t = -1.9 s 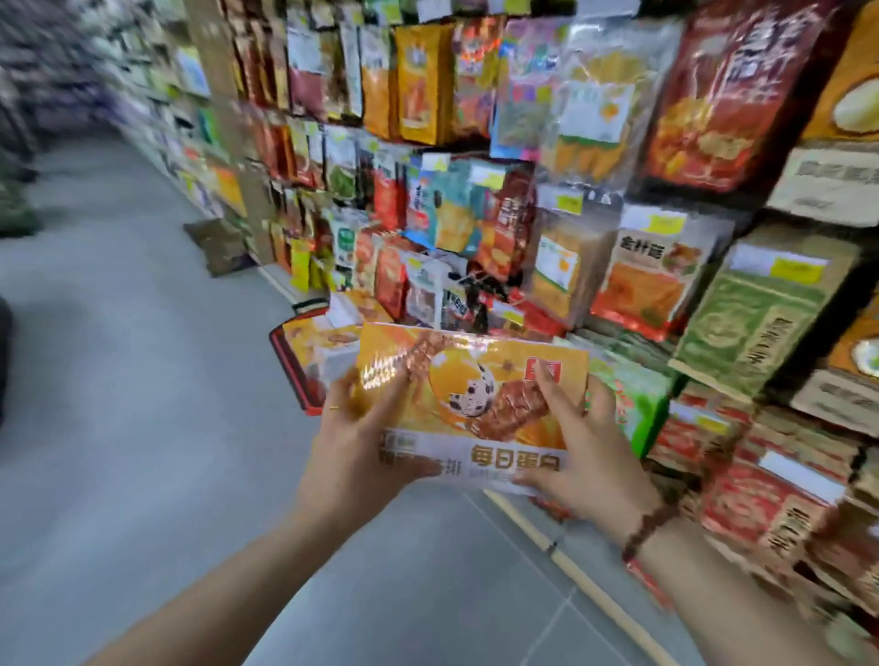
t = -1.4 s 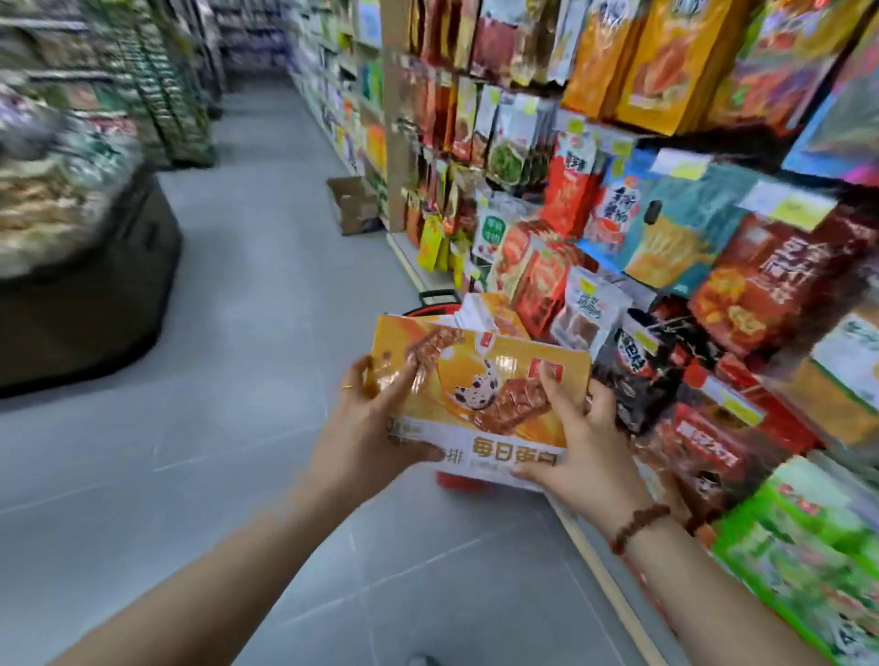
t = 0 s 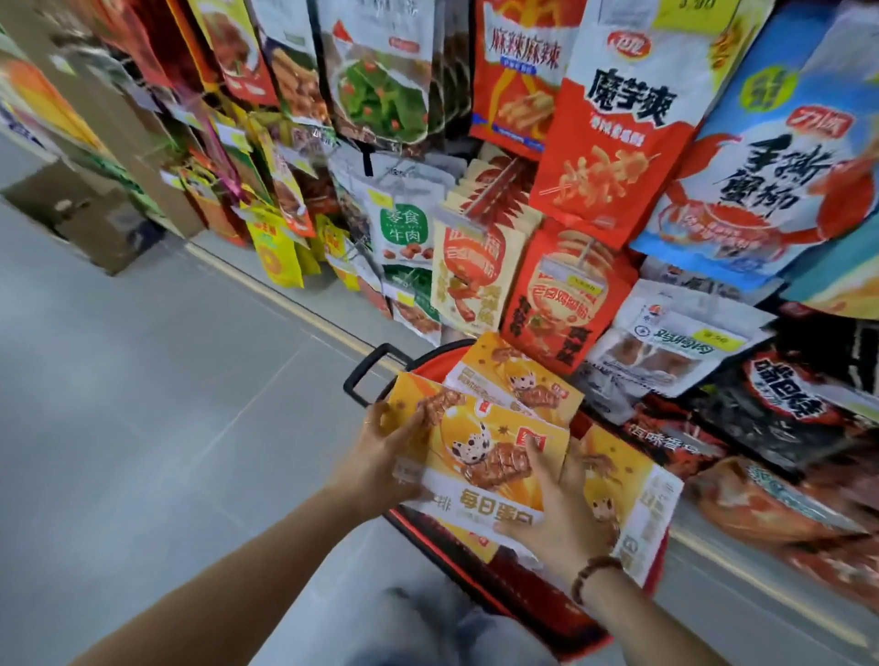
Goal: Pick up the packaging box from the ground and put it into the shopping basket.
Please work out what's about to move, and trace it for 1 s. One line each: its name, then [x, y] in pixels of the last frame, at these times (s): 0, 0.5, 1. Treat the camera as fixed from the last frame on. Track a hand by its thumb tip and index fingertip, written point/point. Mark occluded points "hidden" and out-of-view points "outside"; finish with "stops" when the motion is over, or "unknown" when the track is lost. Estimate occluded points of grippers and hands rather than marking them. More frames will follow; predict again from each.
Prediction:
left hand: [431, 494]/[423, 402] [432, 479]/[445, 409] [438, 456]/[455, 409]
right hand: [493, 517]/[532, 425] [478, 510]/[523, 450] [483, 500]/[520, 460]

